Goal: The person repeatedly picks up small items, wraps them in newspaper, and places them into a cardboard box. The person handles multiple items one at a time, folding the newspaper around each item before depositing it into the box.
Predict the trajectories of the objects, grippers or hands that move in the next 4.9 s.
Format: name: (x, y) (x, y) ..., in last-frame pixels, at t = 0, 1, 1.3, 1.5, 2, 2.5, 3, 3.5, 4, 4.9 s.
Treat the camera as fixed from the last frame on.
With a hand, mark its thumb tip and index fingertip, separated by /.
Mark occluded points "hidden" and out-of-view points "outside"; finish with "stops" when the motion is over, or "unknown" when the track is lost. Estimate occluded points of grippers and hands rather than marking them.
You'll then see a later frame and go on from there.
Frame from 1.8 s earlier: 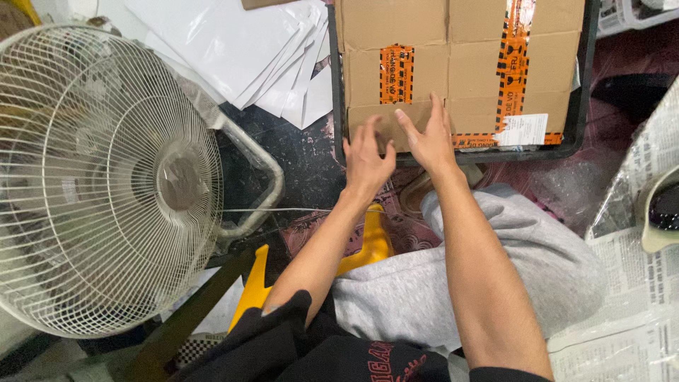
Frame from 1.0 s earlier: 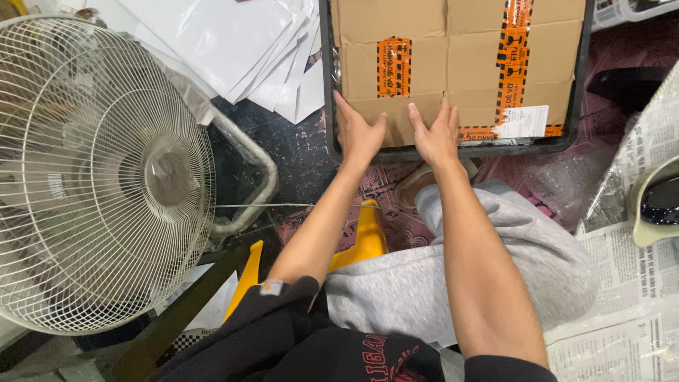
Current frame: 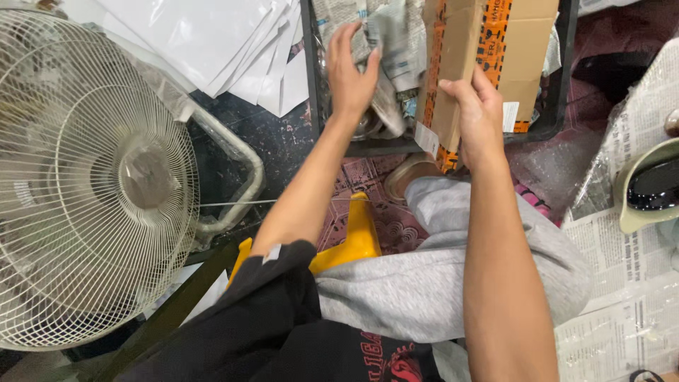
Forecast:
flattened cardboard with orange tape: (477, 58) (480, 77) (479, 74) (478, 70) (460, 67) (426, 64) (426, 31) stops
newspaper sheet with blue headline and classroom photo: (390, 40) (391, 41) (281, 43) (282, 133) (348, 199) (347, 182) (414, 196) outside (655, 373) outside
left hand: (380, 57)/(361, 23) (378, 24)/(363, 30) (274, 47)/(251, 35) (265, 147)/(250, 132) (320, 200)/(322, 189) (323, 182)/(316, 158) (392, 155)/(404, 153) (678, 361)/outside outside outside
right hand: (447, 85)/(447, 63) (422, 91)/(441, 50) (432, 74)/(433, 51) (436, 71)/(434, 48) (395, 81)/(423, 46) (372, 113)/(386, 93) (428, 197)/(431, 164) outside outside outside

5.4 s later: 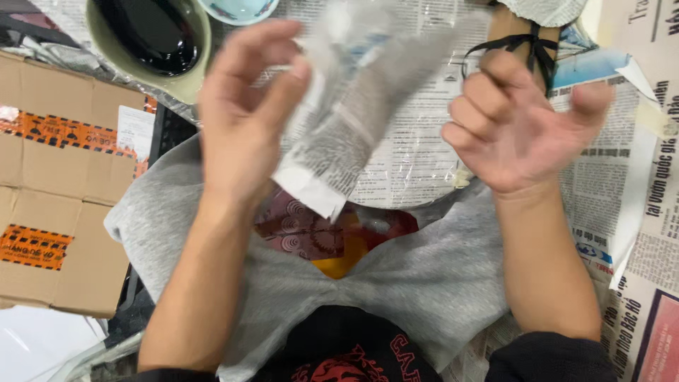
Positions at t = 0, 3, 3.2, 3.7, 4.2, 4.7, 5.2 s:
newspaper sheet with blue headline and classroom photo: (361, 95) (322, 104) (336, 137) (339, 147) (352, 129) (357, 133) (358, 130)
small clear glass: hidden hidden (383, 162) (359, 172) (360, 177) (359, 176) (351, 177)
left hand: (312, 70)/(304, 33) (307, 151)/(298, 81) (343, 197)/(327, 120) (306, 155)/(292, 96) (305, 148)/(296, 149) (330, 229)/(320, 184) (316, 215)/(321, 187)

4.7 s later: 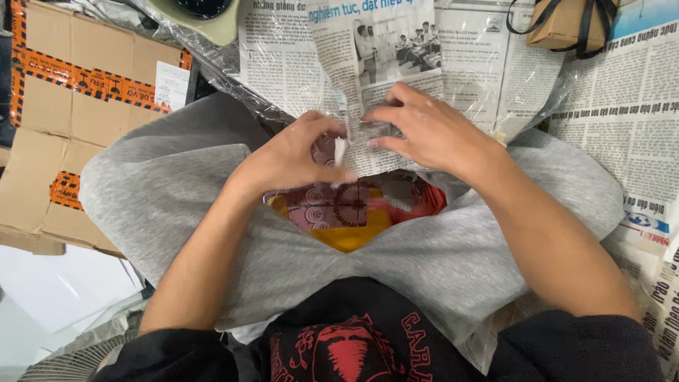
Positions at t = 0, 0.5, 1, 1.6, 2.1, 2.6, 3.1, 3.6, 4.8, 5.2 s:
newspaper sheet with blue headline and classroom photo: (382, 80) (384, 79) (380, 73) (380, 71) (385, 67) (358, 58) (399, 62) (413, 65) (376, 101) (361, 72)
small clear glass: (382, 127) (374, 131) (366, 117) (368, 122) (360, 117) (350, 89) (380, 111) hidden hidden hidden
left hand: (349, 179)/(342, 135) (336, 169)/(343, 139) (346, 134)/(339, 128) (337, 132)/(341, 123) (349, 140)/(345, 127) (324, 109)/(327, 100) (347, 132)/(351, 117) (354, 126)/(344, 123) (356, 122)/(364, 123) (358, 119)/(356, 103)
right hand: (374, 148)/(372, 119) (372, 146)/(364, 121) (368, 131)/(358, 107) (369, 134)/(357, 111) (364, 132)/(349, 109) (388, 94)/(388, 53) (412, 120)/(394, 99) (415, 91)/(424, 82) (401, 114)/(394, 100) (370, 121)/(388, 72)

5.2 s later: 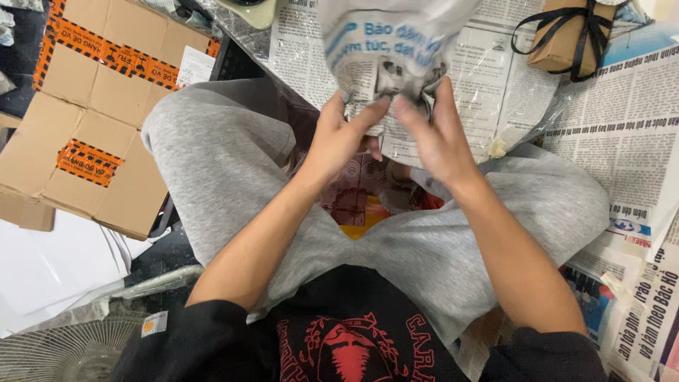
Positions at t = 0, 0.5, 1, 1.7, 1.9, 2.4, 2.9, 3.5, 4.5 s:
newspaper sheet with blue headline and classroom photo: (390, 64) (394, 73) (394, 70) (409, 81) (410, 84) (394, 81) (409, 86) (388, 105) (393, 104)
left hand: (383, 107)/(380, 94) (383, 104)/(383, 96) (373, 100)/(378, 95) (391, 129)/(394, 96) (393, 126)/(394, 102) (386, 105)/(393, 101) (403, 133)/(396, 84) (382, 103)/(386, 87) (387, 108)/(388, 96)
right hand: (396, 107)/(414, 67) (387, 114)/(410, 67) (393, 125)/(400, 75) (415, 106)/(409, 89) (415, 106)/(410, 90) (402, 115)/(407, 83) (421, 90)/(417, 74) (395, 132)/(401, 85) (407, 112)/(399, 89)

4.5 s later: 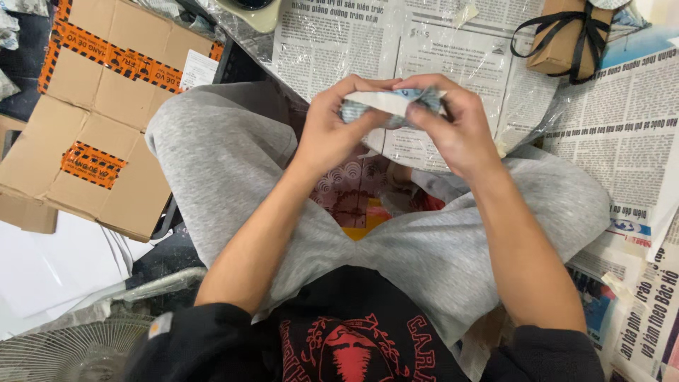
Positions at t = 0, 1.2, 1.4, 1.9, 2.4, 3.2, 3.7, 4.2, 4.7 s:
newspaper sheet with blue headline and classroom photo: (393, 106) (356, 120) (367, 124) (373, 126) (382, 140) outside hidden hidden hidden
left hand: (387, 111)/(387, 99) (386, 97)/(368, 101) (405, 123)/(387, 119) (411, 139)/(397, 125) (428, 148)/(409, 139) outside outside outside (137, 160)/(104, 149)
right hand: (406, 115)/(398, 92) (359, 169)/(364, 154) (365, 165)/(366, 118) (361, 160)/(367, 148) (368, 171)/(368, 156) outside unknown

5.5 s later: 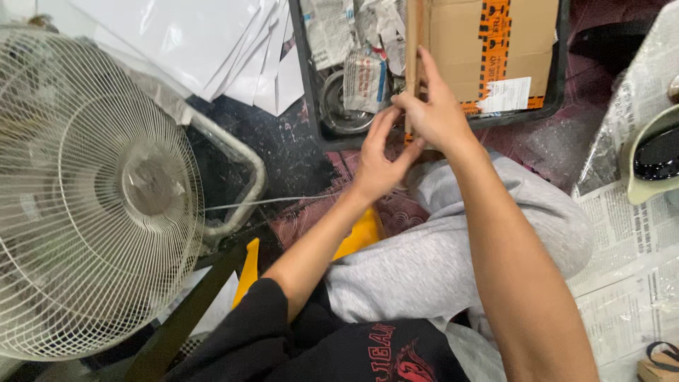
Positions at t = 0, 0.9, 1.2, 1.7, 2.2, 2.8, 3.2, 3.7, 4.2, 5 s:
flattened cardboard with orange tape: (472, 48) (476, 46) (476, 47) (470, 54) (440, 55) outside stops
creased newspaper sheet with blue headline: (329, 30) (329, 30) (329, 30) (329, 30) (314, 53) (615, 159) outside outside outside outside
small folded newspaper piece with red and blue print: (364, 83) (370, 109) (381, 106) (380, 99) hidden hidden hidden hidden hidden hidden
left hand: (411, 137)/(399, 107) (359, 114)/(351, 100) (377, 116)/(365, 78) (365, 90)/(352, 54) (289, 100)/(280, 88) (505, 174)/(509, 136) outside outside outside outside
right hand: (397, 99)/(423, 45) (391, 104)/(423, 45) (389, 111)/(422, 49) (380, 113)/(419, 53) (377, 127)/(390, 106) outside/(648, 192) outside outside outside (586, 323)/(583, 342)

